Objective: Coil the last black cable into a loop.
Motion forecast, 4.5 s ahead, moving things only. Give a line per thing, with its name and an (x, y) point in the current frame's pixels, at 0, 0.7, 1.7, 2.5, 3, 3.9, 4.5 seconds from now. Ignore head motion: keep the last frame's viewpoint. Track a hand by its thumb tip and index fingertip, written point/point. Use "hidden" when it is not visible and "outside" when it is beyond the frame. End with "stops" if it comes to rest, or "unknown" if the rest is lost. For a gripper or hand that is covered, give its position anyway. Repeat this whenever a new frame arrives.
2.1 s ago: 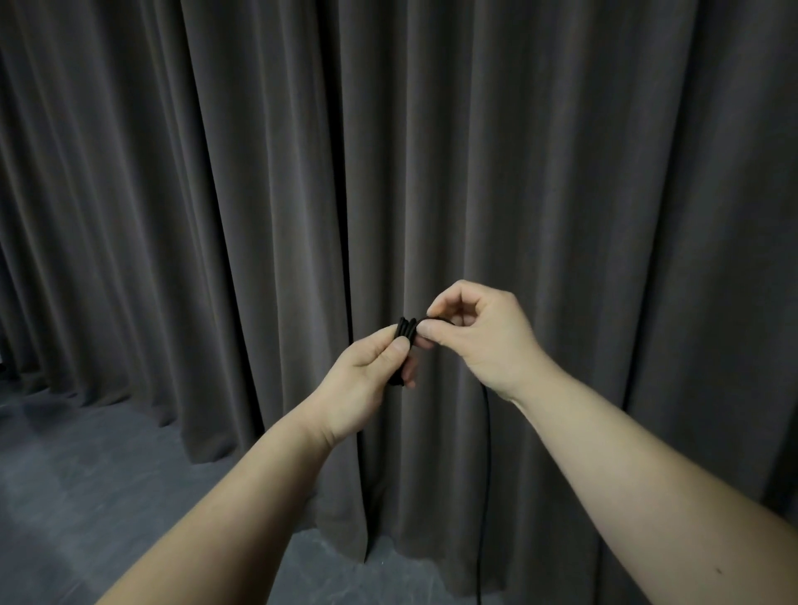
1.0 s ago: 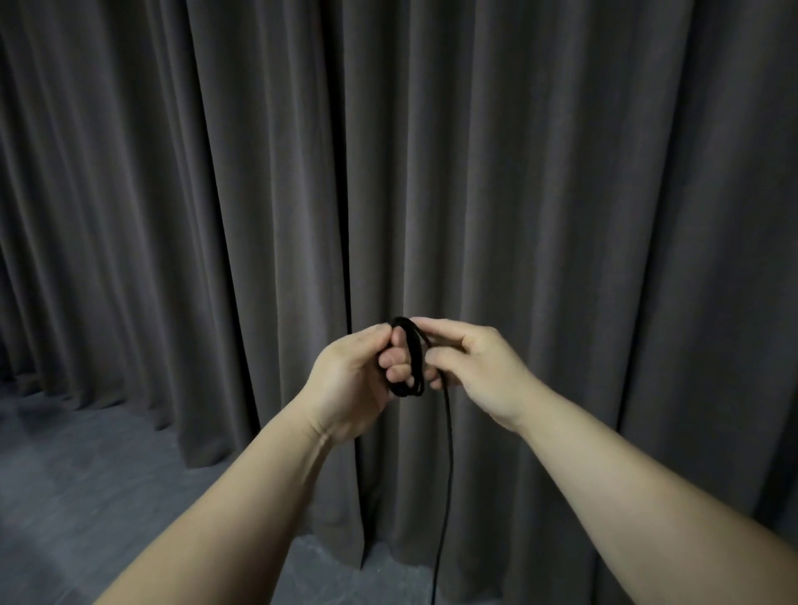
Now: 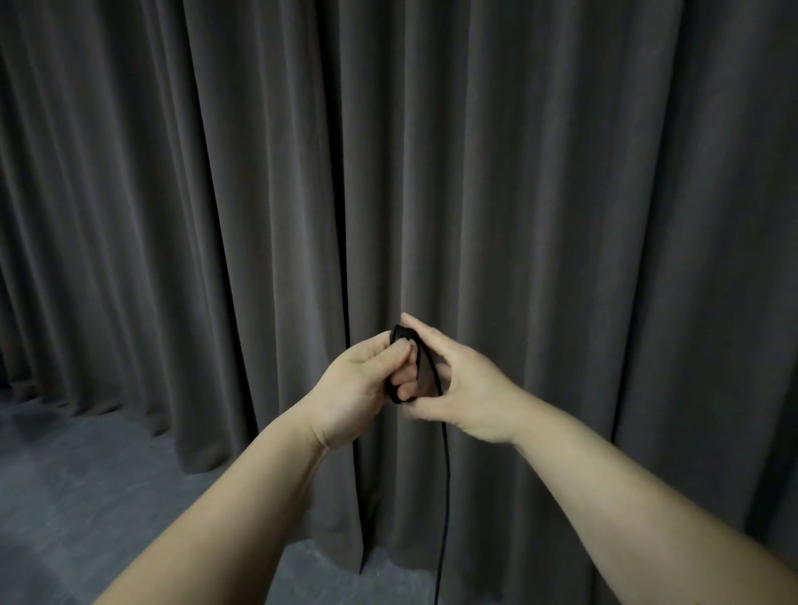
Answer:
black cable: (415, 347) (427, 359) (377, 335) (424, 367) (430, 364) (432, 364) (373, 331)
left hand: (410, 342)/(411, 364) (405, 328)/(408, 357) (368, 324)/(373, 350) (409, 344)/(407, 371) (403, 324)/(405, 353) (419, 354)/(417, 375) (346, 312)/(349, 326)
right hand: (397, 413)/(394, 310) (413, 322)/(397, 325) (397, 361)/(376, 363) (419, 329)/(424, 325) (390, 416)/(395, 301) (396, 413)/(399, 343) (410, 392)/(396, 396)

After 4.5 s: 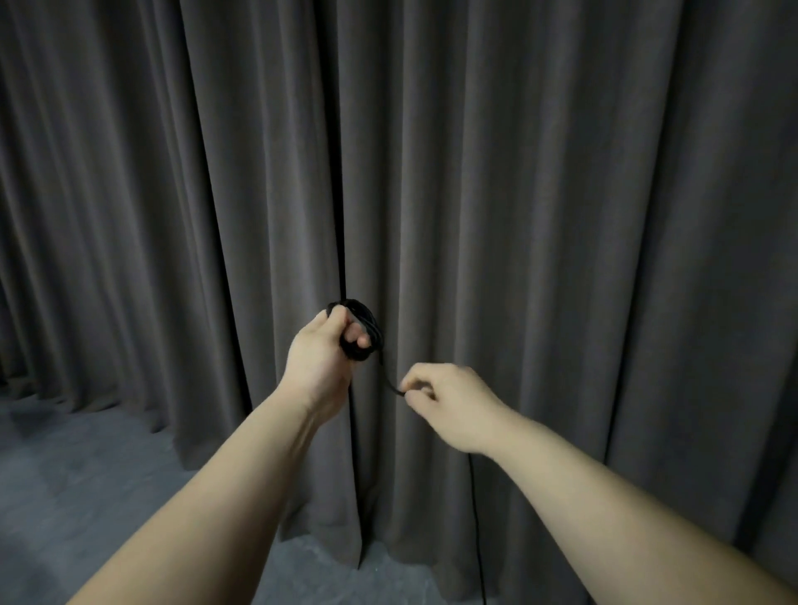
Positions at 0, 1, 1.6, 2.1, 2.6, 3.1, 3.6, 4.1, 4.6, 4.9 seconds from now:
black cable: (372, 327) (426, 355) (433, 357) (438, 359) (383, 323) (383, 317) (403, 345) (431, 354) (437, 358) (451, 358)
left hand: (344, 308)/(347, 322) (412, 342)/(418, 366) (408, 328)/(412, 354) (421, 339)/(429, 366) (356, 302)/(358, 322) (387, 327)/(384, 350) (425, 359)/(420, 373) (419, 339)/(407, 364) (406, 317)/(422, 339) (424, 331)/(433, 336)
right hand: (409, 388)/(395, 391) (426, 319)/(432, 315) (391, 415)/(402, 290) (397, 407)/(406, 341) (441, 391)/(430, 379) (419, 385)/(383, 373) (413, 343)/(432, 337) (431, 319)/(426, 315) (434, 327)/(427, 294) (443, 323)/(433, 298)

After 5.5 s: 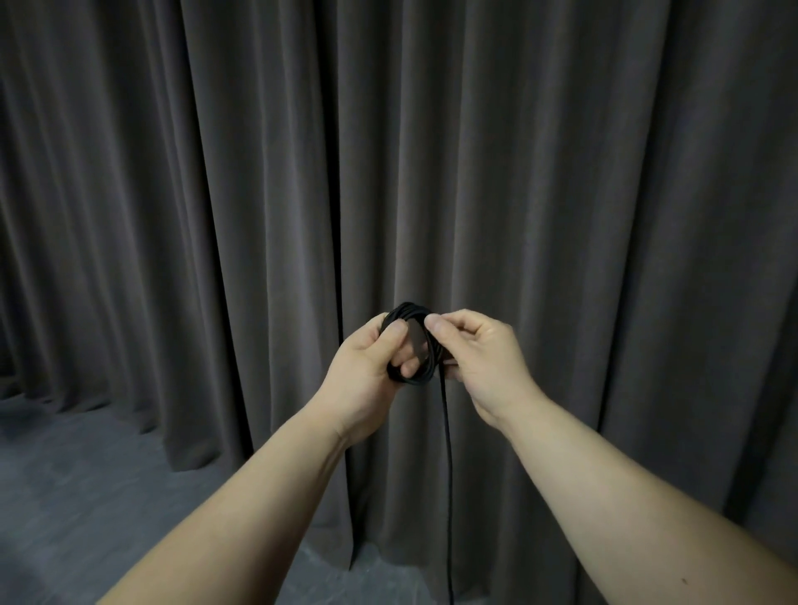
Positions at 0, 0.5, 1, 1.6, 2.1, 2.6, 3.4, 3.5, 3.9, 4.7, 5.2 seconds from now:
black cable: (431, 347) (346, 325) (382, 368) (401, 357) (404, 355) (392, 331) (371, 324) (358, 317) (361, 315) (411, 350) (416, 345)
left hand: (406, 323)/(414, 324) (321, 307)/(318, 329) (366, 319)/(376, 362) (377, 335)/(368, 363) (385, 328)/(380, 356) (380, 320)/(377, 343) (346, 305)/(345, 322) (333, 300)/(334, 316) (351, 314)/(354, 331) (383, 328)/(386, 347) (387, 315)/(398, 334)
right hand: (426, 318)/(422, 329) (411, 424)/(399, 419) (380, 339)/(373, 332) (406, 325)/(397, 322) (408, 331)/(395, 306) (400, 330)/(396, 338) (394, 364)/(390, 355) (394, 380)/(390, 370) (379, 381)/(349, 364) (411, 313)/(400, 308) (413, 319)/(410, 302)

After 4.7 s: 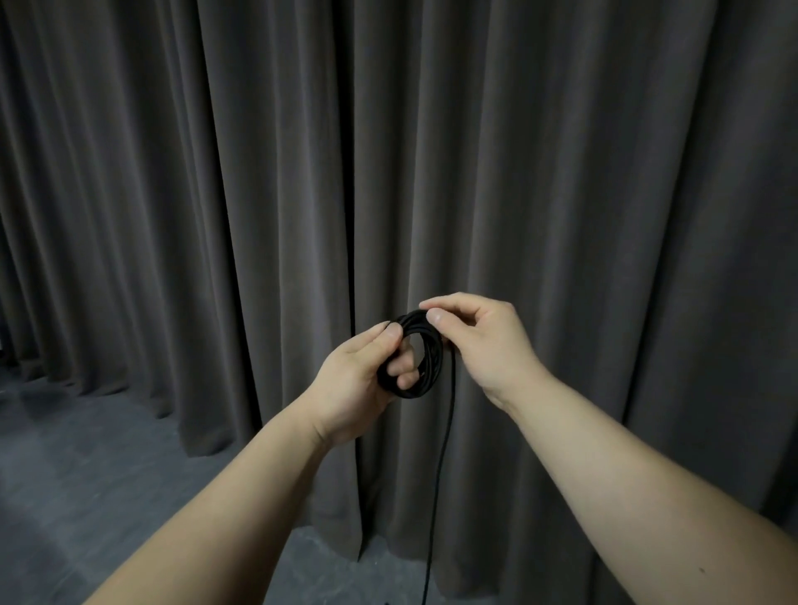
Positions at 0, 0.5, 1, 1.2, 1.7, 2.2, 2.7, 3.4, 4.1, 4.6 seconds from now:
black cable: (430, 353) (435, 348) (430, 341) (426, 341) (427, 329) (402, 328) (347, 310) (422, 376) (433, 369) (426, 365)
left hand: (401, 329)/(403, 349) (405, 315)/(416, 336) (410, 322)/(417, 328) (405, 316)/(411, 327) (401, 314)/(410, 338) (383, 304)/(389, 330) (316, 288)/(318, 305) (396, 331)/(411, 350) (408, 346)/(403, 365) (399, 333)/(393, 359)
right hand: (430, 312)/(418, 307) (432, 320)/(429, 300) (435, 322)/(421, 304) (433, 327)/(421, 294) (419, 340)/(423, 302) (412, 335)/(404, 295) (418, 376)/(407, 380) (403, 351)/(421, 343) (433, 326)/(434, 326) (428, 330)/(419, 333)

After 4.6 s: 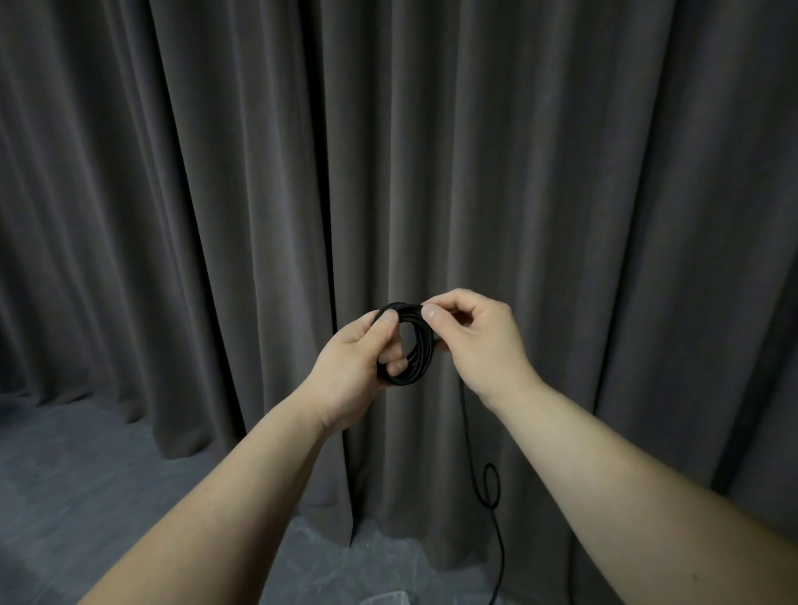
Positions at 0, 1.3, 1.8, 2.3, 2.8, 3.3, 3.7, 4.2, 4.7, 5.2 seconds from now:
black cable: (424, 343) (543, 338) (528, 301) (597, 343) (637, 333) (579, 305) (523, 308) (439, 315) (377, 328) (338, 340)
left hand: (395, 312)/(392, 338) (534, 314)/(530, 322) (503, 282)/(511, 294) (582, 296)/(582, 320) (618, 310)/(608, 331) (539, 272)/(543, 302) (479, 279)/(493, 307) (397, 290)/(410, 312) (346, 305)/(357, 323) (308, 318)/(316, 335)
right hand: (424, 308)/(416, 311) (534, 316)/(532, 301) (576, 356)/(561, 352) (594, 320)/(608, 312) (621, 292)/(639, 288) (618, 308)/(616, 318) (626, 291)/(627, 282) (544, 324)/(546, 303) (448, 322)/(466, 314) (451, 326)/(444, 335)

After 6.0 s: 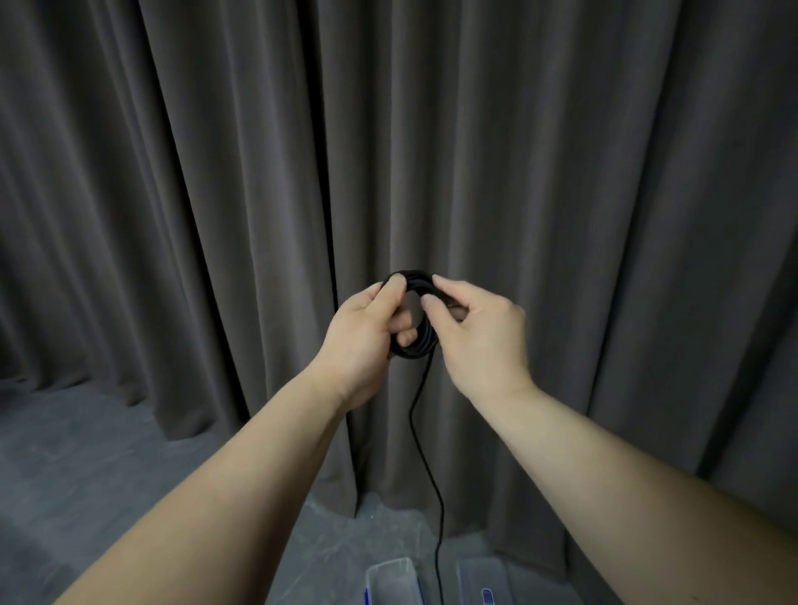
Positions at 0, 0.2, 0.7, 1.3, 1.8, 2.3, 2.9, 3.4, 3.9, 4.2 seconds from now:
black cable: (425, 324) (441, 325) (516, 325) (537, 312) (556, 281) (517, 272) (490, 265) (519, 295) (506, 275) (454, 255)
left hand: (400, 279)/(398, 309) (414, 282)/(419, 311) (495, 267)/(500, 304) (521, 264)/(528, 296) (550, 251)/(542, 276) (510, 251)/(511, 269) (482, 252)/(491, 278) (505, 279)/(495, 299) (479, 245)/(480, 267) (416, 233)/(430, 243)
right hand: (426, 294)/(430, 275) (442, 296)/(441, 293) (516, 287)/(512, 261) (541, 287)/(524, 261) (551, 255)/(527, 256) (517, 310)/(502, 282) (501, 283)/(479, 285) (515, 263)/(525, 257) (521, 279)/(509, 263) (507, 307)/(504, 300)

